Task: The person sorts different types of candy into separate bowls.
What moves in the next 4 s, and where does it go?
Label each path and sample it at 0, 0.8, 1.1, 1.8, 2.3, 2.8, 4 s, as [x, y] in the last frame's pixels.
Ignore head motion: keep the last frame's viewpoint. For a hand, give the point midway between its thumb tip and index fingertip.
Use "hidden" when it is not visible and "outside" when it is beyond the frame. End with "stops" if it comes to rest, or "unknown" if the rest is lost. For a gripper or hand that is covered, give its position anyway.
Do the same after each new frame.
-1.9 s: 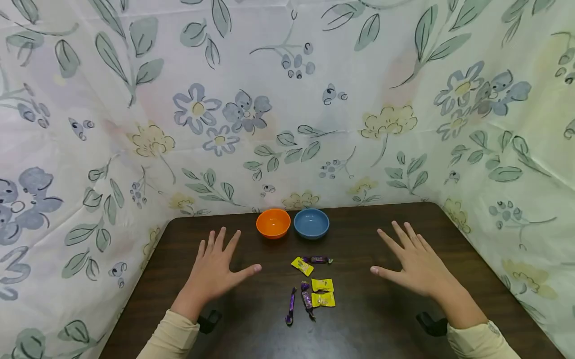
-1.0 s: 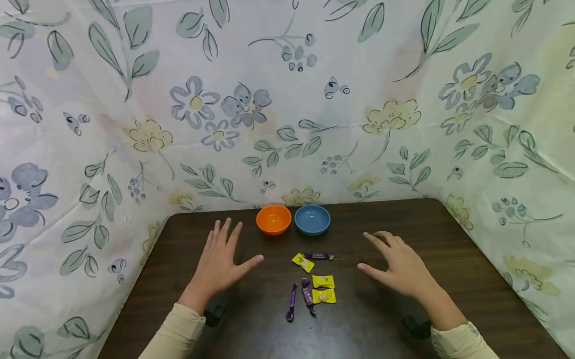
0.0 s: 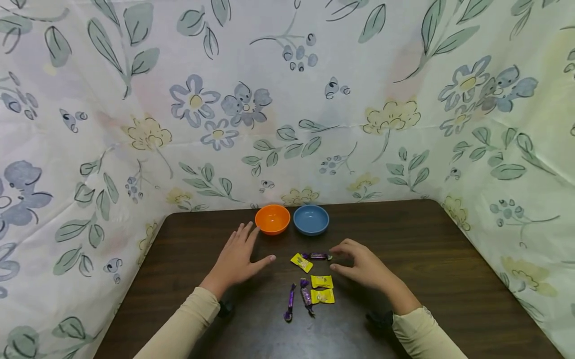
purple wrapped candy: [317, 256] [317, 256] [317, 256] [314, 257] [310, 247] [296, 217] [273, 224]
left hand: [265, 242] [273, 225] [275, 221] [272, 216] [272, 216] unknown
right hand: [330, 262] [317, 262] [316, 263] [317, 262] [313, 252] [296, 221] [284, 222]

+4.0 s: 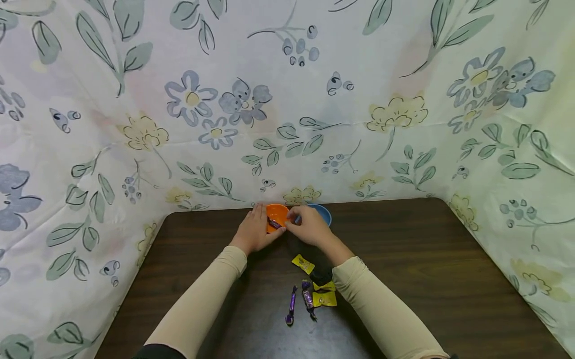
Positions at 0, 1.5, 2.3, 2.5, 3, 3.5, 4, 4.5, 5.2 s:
purple wrapped candy: [292, 305] [292, 305] [290, 309] [289, 309] [286, 305] [287, 294] [296, 265] [307, 236] [296, 219]
right hand: [285, 223] [288, 300] [291, 309] [291, 310] [288, 306] [289, 296] [295, 269] [304, 242] [294, 222]

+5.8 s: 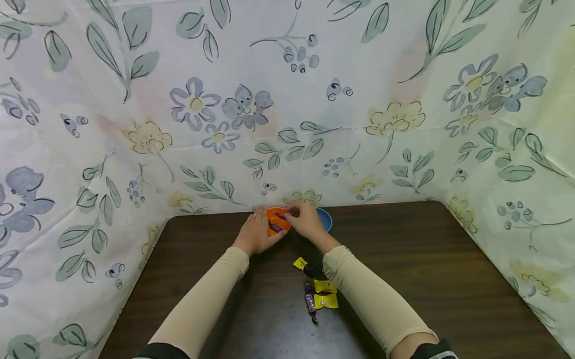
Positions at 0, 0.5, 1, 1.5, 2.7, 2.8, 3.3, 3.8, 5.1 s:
purple wrapped candy: [310, 302] [310, 302] [310, 302] [310, 302] [308, 303] [308, 303] [308, 308] [302, 311] [300, 247]
right hand: [285, 214] [282, 224] [283, 245] [291, 277] [304, 300] [304, 301] [304, 309] [304, 311] [301, 256]

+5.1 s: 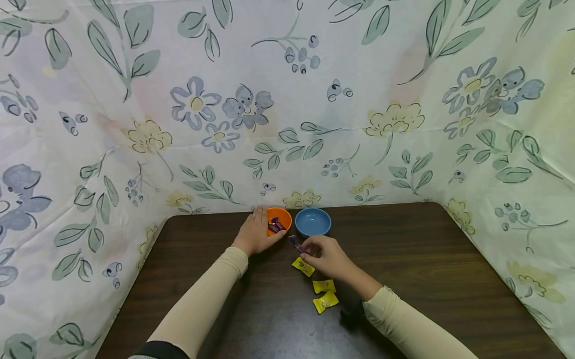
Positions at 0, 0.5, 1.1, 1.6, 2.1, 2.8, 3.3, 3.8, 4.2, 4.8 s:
purple wrapped candy: [299, 247] [299, 231] [288, 215] [277, 224] hidden hidden hidden hidden hidden hidden
right hand: [300, 256] [297, 238] [287, 221] [281, 217] [289, 226] [313, 220] [319, 220] stops

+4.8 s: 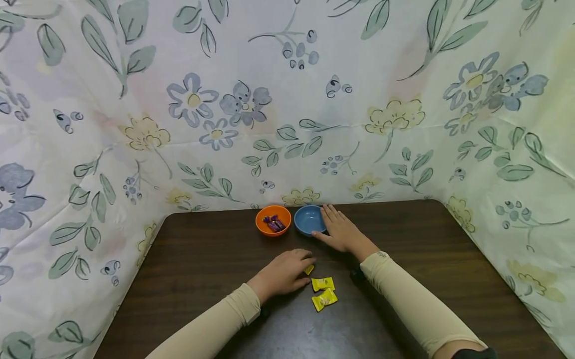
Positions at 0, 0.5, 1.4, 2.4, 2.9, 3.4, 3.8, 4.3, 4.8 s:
yellow candy packet: [308, 269] [309, 270] [306, 263] [305, 223] [309, 217] [313, 226] stops
left hand: [313, 273] [310, 273] [305, 266] [307, 226] [309, 218] [308, 223] [309, 231] [313, 241] [318, 261]

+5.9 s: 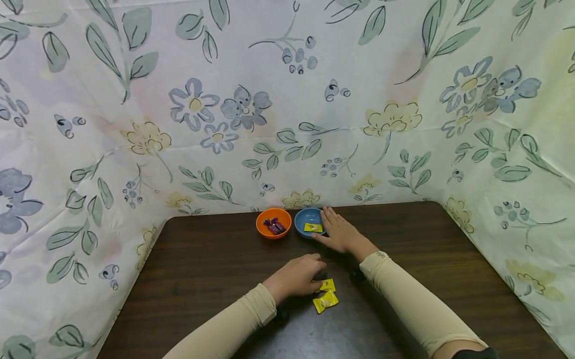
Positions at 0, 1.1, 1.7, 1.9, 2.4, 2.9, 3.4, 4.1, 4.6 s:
yellow candy packet: [327, 285] [329, 286] [329, 286] [327, 285] [322, 284] [310, 263] [302, 245] [300, 224] [310, 229]
left hand: [324, 281] [328, 285] [328, 288] [328, 288] [324, 288] [311, 267] [304, 249] [301, 226] [310, 217]

